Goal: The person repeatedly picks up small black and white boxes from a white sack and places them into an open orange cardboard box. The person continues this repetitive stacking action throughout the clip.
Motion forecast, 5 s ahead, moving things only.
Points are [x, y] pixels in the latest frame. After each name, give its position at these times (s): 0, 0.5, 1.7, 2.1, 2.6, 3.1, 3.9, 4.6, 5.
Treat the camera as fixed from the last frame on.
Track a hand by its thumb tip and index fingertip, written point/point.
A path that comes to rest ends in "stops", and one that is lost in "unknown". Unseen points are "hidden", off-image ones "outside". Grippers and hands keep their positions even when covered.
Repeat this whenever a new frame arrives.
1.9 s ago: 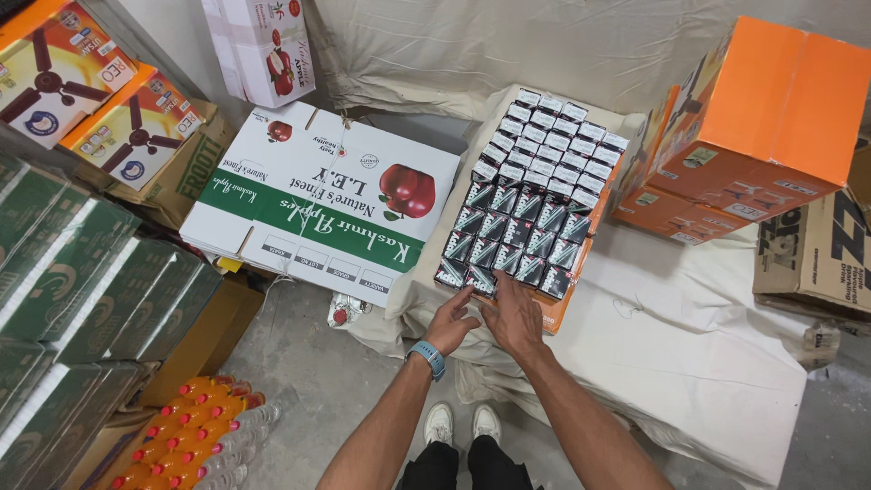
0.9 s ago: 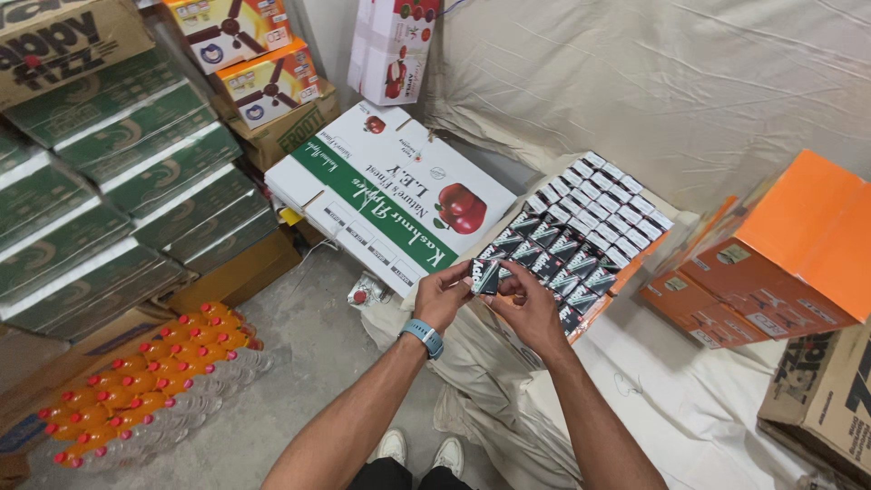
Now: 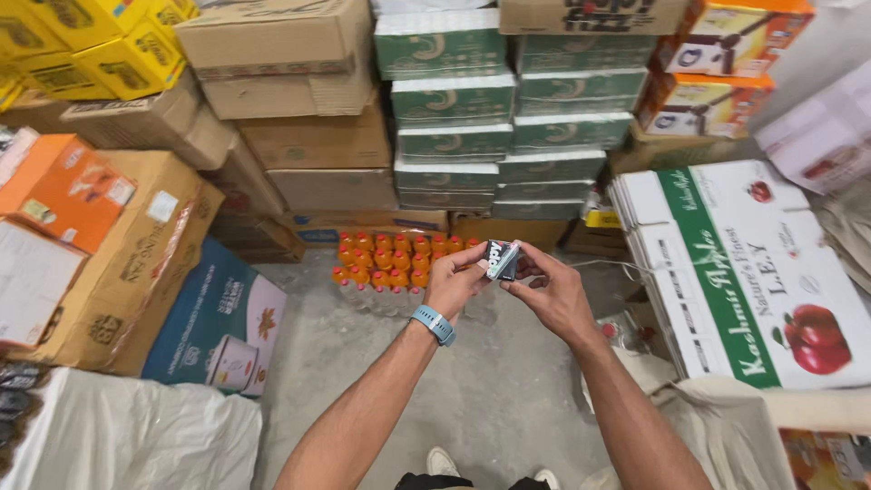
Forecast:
small black and white Appy carton: [502, 260] [270, 234] [51, 143] [36, 141] stops
left hand: [488, 263]/[485, 242] [267, 241]/[257, 229] [82, 153]/[45, 156] [65, 145]/[37, 156] [68, 147]/[40, 161] [60, 144]/[28, 137] [190, 211]/[189, 162] [552, 361]/[588, 312] outside/[826, 471]
right hand: [505, 288]/[518, 241] [279, 254]/[269, 213] [78, 154]/[69, 136] [66, 149]/[61, 137] [63, 149]/[51, 139] [68, 127]/[54, 109] [248, 196]/[255, 164] [639, 411]/[682, 373] outside

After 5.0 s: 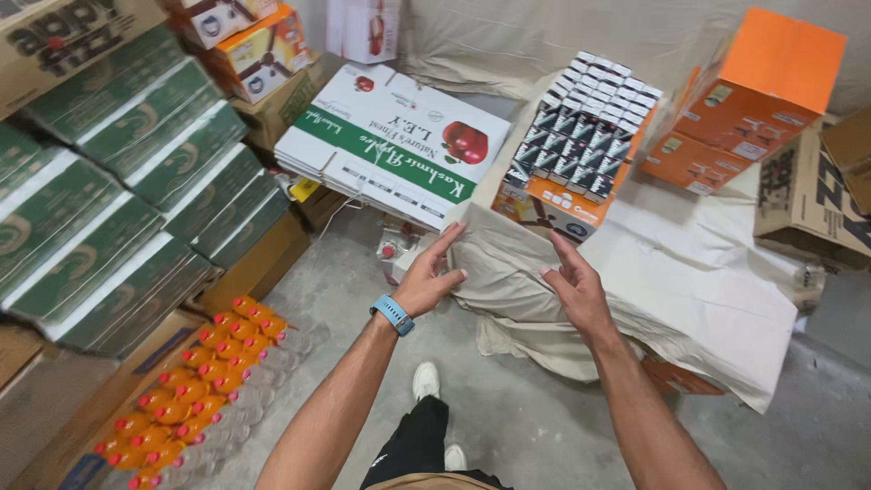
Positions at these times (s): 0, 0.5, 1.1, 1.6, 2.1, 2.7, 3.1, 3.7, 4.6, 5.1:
small black and white Appy carton: [516, 178] [516, 178] [516, 204] [499, 166] [434, 141] [185, 294] outside outside outside outside
left hand: [462, 274]/[466, 221] [503, 209]/[501, 177] [512, 208]/[503, 202] [494, 167]/[483, 164] [422, 155]/[411, 138] [182, 313]/[163, 295] outside outside outside outside
right hand: [541, 272]/[552, 231] [546, 218]/[559, 192] [518, 217]/[526, 186] [511, 177]/[513, 141] [454, 153]/[437, 111] [216, 300]/[167, 268] outside outside outside outside

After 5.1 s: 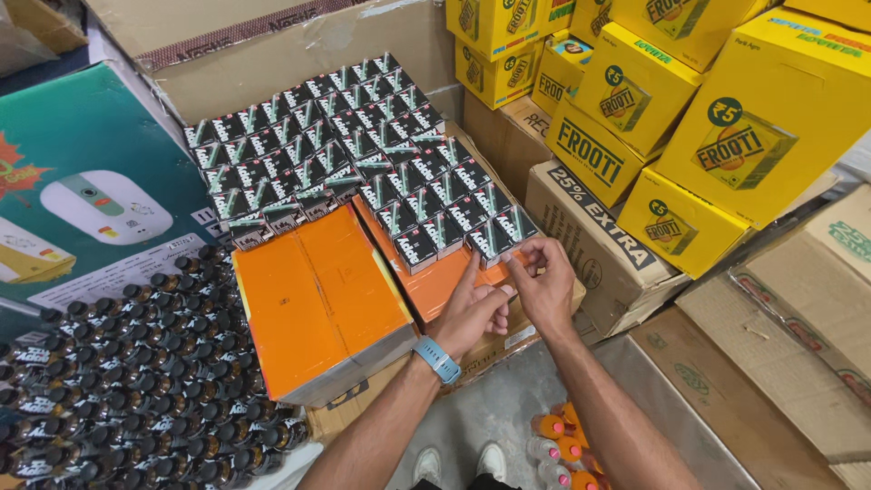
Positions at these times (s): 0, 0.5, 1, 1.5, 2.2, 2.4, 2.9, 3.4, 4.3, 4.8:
left hand: [510, 292]/[477, 261] [514, 302]/[497, 232] [510, 401]/[511, 308] outside unknown
right hand: [507, 253]/[522, 249] [542, 266]/[551, 226] [603, 410]/[627, 348] outside unknown

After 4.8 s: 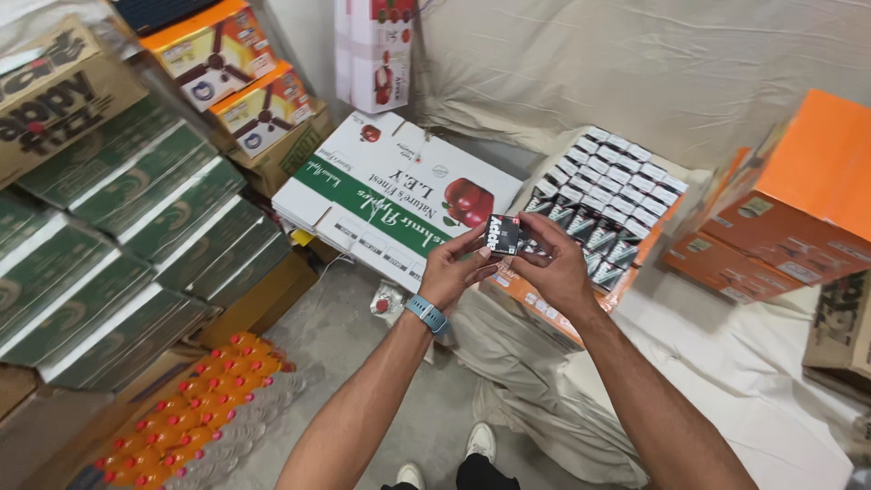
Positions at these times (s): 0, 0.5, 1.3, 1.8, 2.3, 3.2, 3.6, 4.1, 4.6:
small black and white Appy carton: [505, 235] [264, 303] outside outside outside outside outside stops
left hand: [490, 250]/[485, 224] [256, 328]/[244, 300] outside outside outside outside outside outside outside
right hand: [507, 263]/[520, 216] [277, 329]/[267, 279] outside outside outside outside outside outside outside

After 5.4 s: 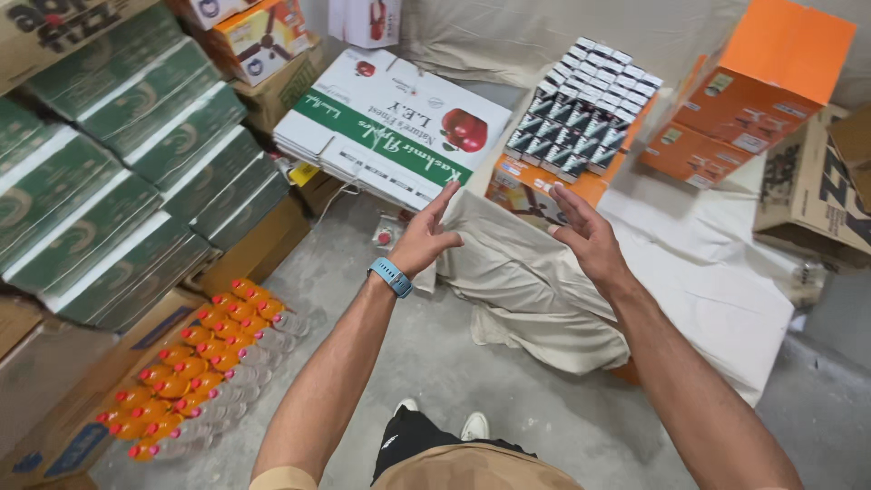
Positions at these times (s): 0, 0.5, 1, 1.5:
left hand: [460, 240]/[461, 180] [543, 204]/[555, 163] [551, 207]/[554, 179] [559, 220]/[551, 193]
right hand: [550, 231]/[555, 186] [610, 202]/[628, 175] [562, 198]/[582, 167] [563, 201]/[573, 176]

